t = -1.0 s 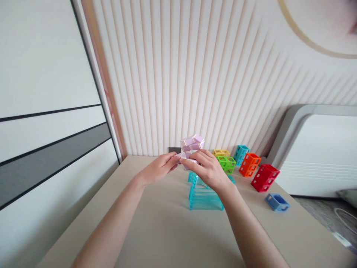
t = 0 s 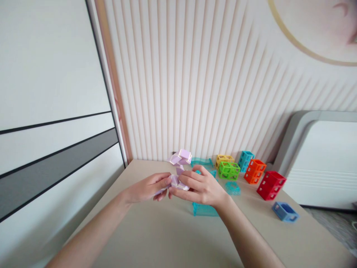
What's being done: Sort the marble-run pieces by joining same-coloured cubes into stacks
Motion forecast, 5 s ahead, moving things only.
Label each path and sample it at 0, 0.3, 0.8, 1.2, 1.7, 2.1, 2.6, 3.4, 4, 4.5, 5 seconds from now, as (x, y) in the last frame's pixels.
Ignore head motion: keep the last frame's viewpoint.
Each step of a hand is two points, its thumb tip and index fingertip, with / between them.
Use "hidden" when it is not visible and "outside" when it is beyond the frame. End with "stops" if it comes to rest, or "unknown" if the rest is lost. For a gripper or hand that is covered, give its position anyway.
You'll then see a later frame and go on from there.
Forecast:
lilac and white snake puzzle: (178, 173) (177, 172) (177, 176) (179, 180) (177, 208) (175, 207) (176, 216) (175, 204) (179, 214) (174, 201) (174, 203)
left hand: (172, 178)/(173, 189) (164, 180)/(166, 186) (170, 181)/(168, 175) (164, 183)/(162, 195) (164, 208)/(160, 229) (171, 214)/(162, 216) (172, 218)/(170, 205) (169, 209)/(167, 201) (172, 210)/(171, 204) (172, 199)/(166, 197) (174, 211)/(170, 204)
right hand: (181, 189)/(171, 191) (176, 189)/(167, 176) (179, 180)/(178, 173) (178, 185)/(181, 178) (180, 208)/(172, 207) (185, 202)/(174, 194) (180, 229)/(183, 230) (186, 207)/(182, 199) (187, 203)/(179, 208) (176, 207)/(174, 200) (181, 215)/(175, 197)

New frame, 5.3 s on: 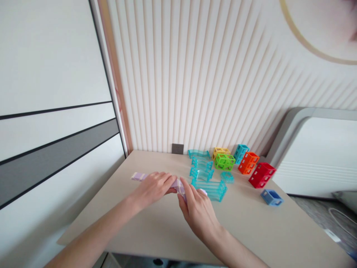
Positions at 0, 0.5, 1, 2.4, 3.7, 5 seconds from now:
lilac and white snake puzzle: (176, 185) (179, 196) (176, 192) (174, 154) (176, 158) (179, 161)
left hand: (177, 190)/(174, 181) (173, 196)/(173, 187) (171, 192)/(165, 186) (176, 158)/(171, 154) (180, 161)/(176, 160) (181, 163)/(179, 158)
right hand: (180, 193)/(179, 178) (183, 185)/(177, 186) (180, 185)/(178, 185) (175, 150)/(177, 161) (190, 158)/(190, 158) (188, 160)/(191, 159)

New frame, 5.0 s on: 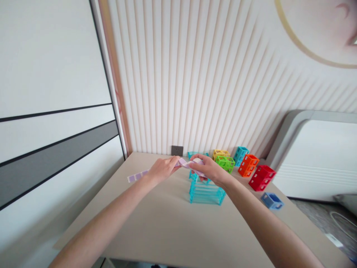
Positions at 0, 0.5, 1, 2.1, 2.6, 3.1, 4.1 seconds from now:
lilac and white snake puzzle: (178, 163) (178, 173) (176, 170) (178, 172) (179, 180) (179, 189) (181, 179)
left hand: (180, 166)/(178, 161) (180, 176)/(179, 172) (183, 174)/(178, 169) (184, 176)/(182, 168) (183, 184)/(182, 176) (180, 187)/(179, 184) (185, 187)/(183, 179)
right hand: (187, 163)/(190, 161) (192, 173)/(192, 169) (188, 169)/(188, 167) (190, 176)/(189, 174) (190, 171)/(190, 177) (186, 179)/(190, 187) (190, 177)/(189, 178)

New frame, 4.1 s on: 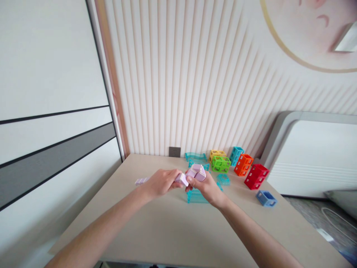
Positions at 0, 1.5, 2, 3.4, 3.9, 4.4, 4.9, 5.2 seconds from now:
lilac and white snake puzzle: (178, 179) (173, 188) (172, 193) (168, 200) (162, 195) (164, 194) (161, 194) (161, 199)
left hand: (183, 186)/(180, 179) (180, 197)/(177, 185) (180, 200)/(179, 192) (182, 209)/(179, 204) (181, 207)/(177, 201) (178, 199)/(174, 193) (177, 201)/(174, 195) (175, 209)/(171, 201)
right hand: (187, 177)/(186, 178) (185, 191)/(191, 169) (181, 200)/(190, 171) (186, 206)/(187, 203) (192, 207)/(189, 203) (213, 197)/(213, 193) (194, 212)/(193, 198) (198, 215)/(189, 201)

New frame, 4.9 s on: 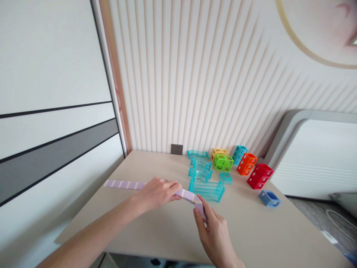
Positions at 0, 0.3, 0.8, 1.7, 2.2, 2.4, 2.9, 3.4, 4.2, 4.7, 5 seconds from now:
lilac and white snake puzzle: (163, 190) (163, 195) (165, 200) (168, 203) (160, 200) (161, 200) (168, 206) (170, 209) (230, 220) (227, 218) (231, 215)
left hand: (179, 198)/(176, 192) (176, 206)/(173, 198) (178, 212)/(175, 207) (191, 223)/(186, 209) (190, 214)/(186, 204) (191, 212)/(189, 201) (190, 225)/(188, 215) (188, 226)/(187, 211) (181, 220)/(184, 216) (176, 218)/(180, 213) (181, 215)/(185, 210)
right hand: (196, 209)/(194, 195) (199, 211)/(191, 198) (212, 217)/(196, 209) (200, 221)/(199, 214) (205, 225)/(199, 208) (211, 227)/(202, 210) (218, 238)/(209, 237) (219, 227)/(209, 214) (301, 233)/(285, 220) (288, 234)/(278, 219) (291, 232)/(283, 220)

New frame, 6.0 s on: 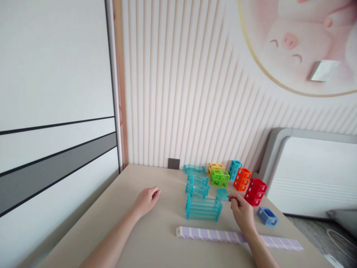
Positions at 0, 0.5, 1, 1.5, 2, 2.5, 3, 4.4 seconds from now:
translucent teal track piece: (204, 202) (204, 202) (204, 202) (204, 202) (204, 202) (203, 201) (192, 199) (144, 175)
translucent teal track piece: (204, 208) (204, 208) (204, 208) (204, 208) (204, 208) (203, 208) (192, 206) (164, 181)
translucent teal track piece: (203, 215) (203, 215) (203, 215) (203, 215) (203, 215) (202, 215) (192, 213) (177, 210)
left hand: (160, 190)/(156, 199) (162, 196)/(161, 201) (162, 200)/(162, 205) (166, 190)/(166, 197) (177, 211)/(179, 199) (176, 215)/(178, 191) (179, 218)/(175, 186) (140, 178)/(139, 175)
right hand: (233, 199)/(228, 198) (228, 200)/(223, 201) (228, 201)/(223, 201) (230, 192)/(222, 193) (217, 213)/(220, 186) (211, 215)/(208, 197) (200, 211)/(198, 198) (169, 185)/(173, 180)

